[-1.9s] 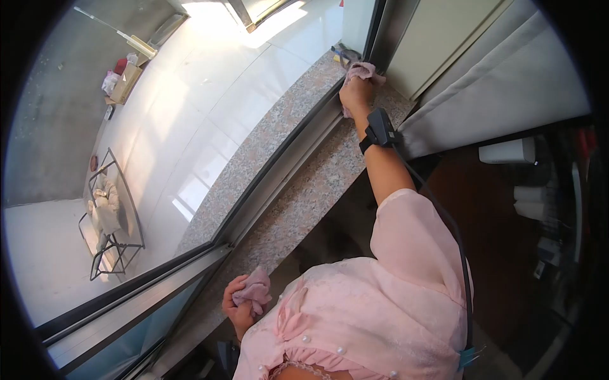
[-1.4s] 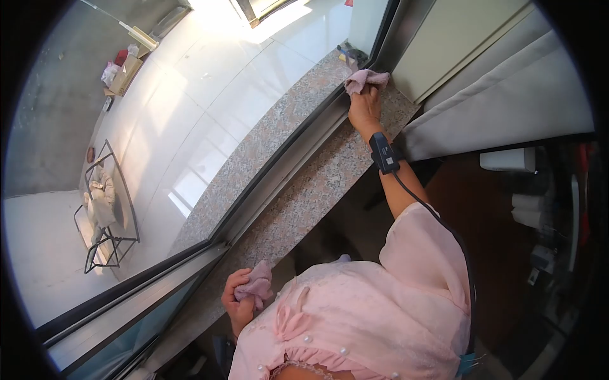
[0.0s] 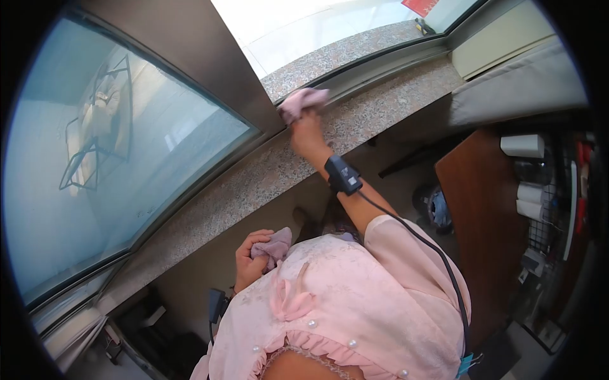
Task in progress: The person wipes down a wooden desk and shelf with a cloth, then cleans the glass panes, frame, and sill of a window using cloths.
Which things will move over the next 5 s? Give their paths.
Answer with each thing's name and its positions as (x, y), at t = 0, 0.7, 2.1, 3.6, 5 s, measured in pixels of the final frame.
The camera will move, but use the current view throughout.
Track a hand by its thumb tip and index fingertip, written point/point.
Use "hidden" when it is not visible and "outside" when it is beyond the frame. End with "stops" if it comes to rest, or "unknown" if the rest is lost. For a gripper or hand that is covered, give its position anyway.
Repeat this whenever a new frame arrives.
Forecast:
crumpled dusty pink cloth: (302, 101) (360, 77) (233, 3) (186, 75) hidden
folded lilac-pink cloth: (274, 246) (292, 224) (303, 209) (294, 216) hidden
left hand: (265, 254)/(271, 238) (282, 235)/(288, 215) (297, 222)/(302, 201) (288, 234)/(288, 215) unknown
right hand: (290, 124)/(289, 113) (347, 86)/(355, 66) (211, 25)/(185, 2) (144, 111)/(127, 98) unknown

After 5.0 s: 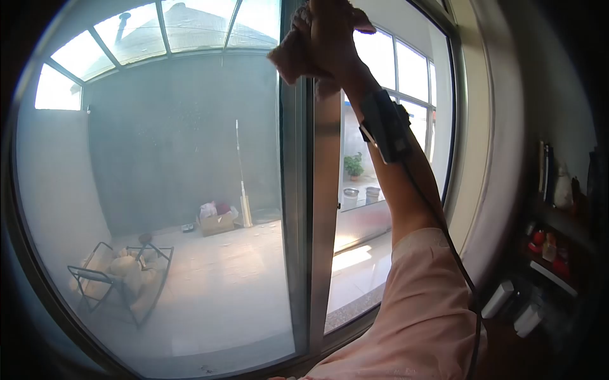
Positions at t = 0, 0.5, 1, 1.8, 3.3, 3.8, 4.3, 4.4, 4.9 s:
crumpled dusty pink cloth: hidden (315, 179) (316, 186) outside (149, 314) (241, 258) (255, 111) (249, 137) hidden
folded lilac-pink cloth: hidden outside outside outside hidden outside (339, 353) (333, 329) hidden

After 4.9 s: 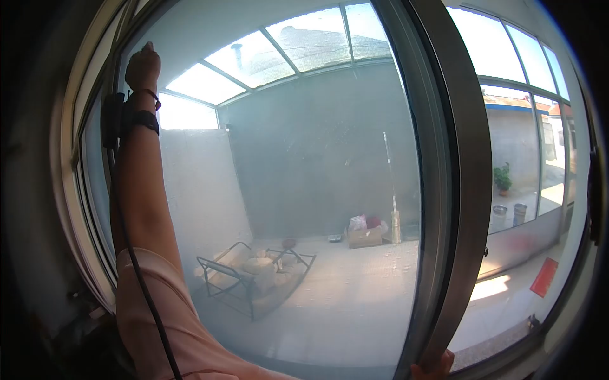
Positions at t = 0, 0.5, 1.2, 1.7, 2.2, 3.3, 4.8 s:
crumpled dusty pink cloth: hidden hidden hidden (162, 285) hidden (237, 376) outside
left hand: (149, 42)/(146, 53) outside (234, 33)/(241, 6) (173, 290)/(169, 279) unknown
right hand: (410, 364)/(438, 349) (411, 366)/(438, 352) (410, 364)/(436, 351) (434, 356)/(456, 344) unknown

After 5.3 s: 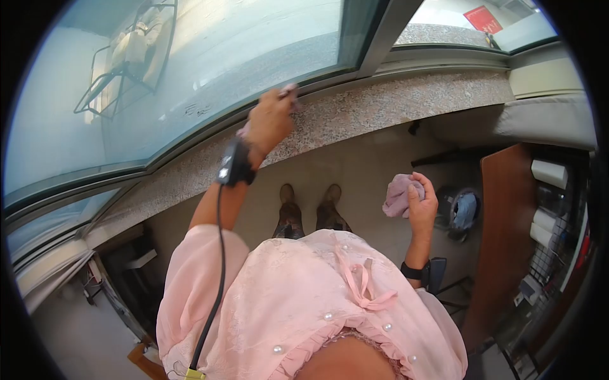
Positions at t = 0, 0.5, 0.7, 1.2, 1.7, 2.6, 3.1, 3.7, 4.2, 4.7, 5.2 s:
crumpled dusty pink cloth: (285, 97) (345, 78) (303, 92) (311, 42) hidden (48, 214) hidden hidden hidden hidden hidden
folded lilac-pink cloth: (401, 196) (410, 201) (408, 202) (388, 189) (362, 185) hidden hidden hidden hidden (196, 245) (116, 225)
left hand: (290, 108)/(300, 90) (350, 90)/(359, 83) (297, 97)/(310, 82) (301, 41)/(319, 24) unknown
right hand: (411, 185)/(415, 175) (416, 194)/(421, 184) (413, 193)/(418, 182) (392, 182)/(396, 167) (364, 177)/(365, 162) (284, 210)/(286, 203) unknown

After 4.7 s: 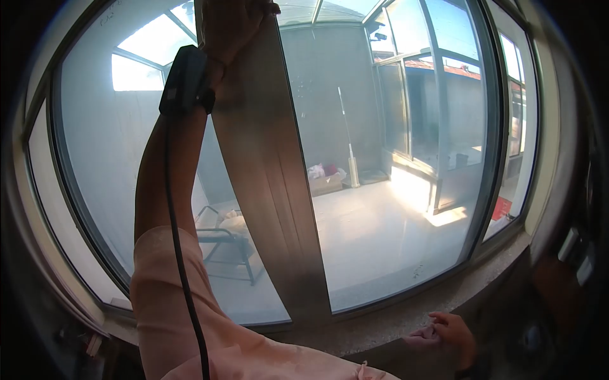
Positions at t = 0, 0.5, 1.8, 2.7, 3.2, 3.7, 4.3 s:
crumpled dusty pink cloth: (257, 11) outside (258, 78) (228, 253) hidden hidden hidden
folded lilac-pink cloth: (423, 338) (378, 306) (345, 275) (332, 361) hidden hidden (314, 280)
left hand: (268, 9)/outside outside (251, 69)/(254, 60) (212, 252)/(218, 237) (216, 252)/(218, 238) unknown
right hand: (437, 326)/(432, 316) (384, 284)/(377, 274) (361, 247)/(358, 245) (353, 351)/(355, 346) (404, 335)/(408, 329) unknown

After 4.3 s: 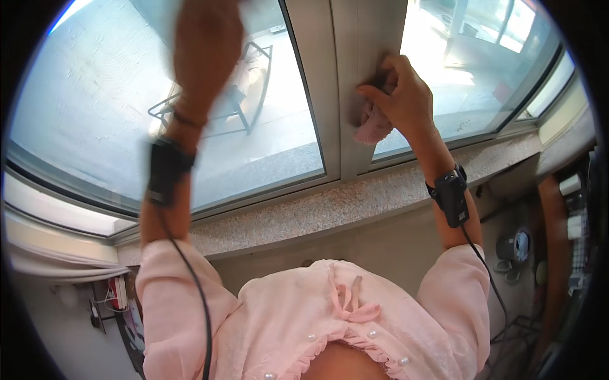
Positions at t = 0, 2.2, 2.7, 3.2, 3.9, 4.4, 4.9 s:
folded lilac-pink cloth: (373, 116) (373, 137) (369, 145) (364, 154) (355, 132) (378, 217) (365, 260)
right hand: (362, 89)/(382, 67) (387, 92)/(403, 71) (388, 91)/(404, 77) (370, 104)/(384, 88) (365, 97)/(391, 80) (400, 191)/(411, 179) (376, 241)/(384, 232)

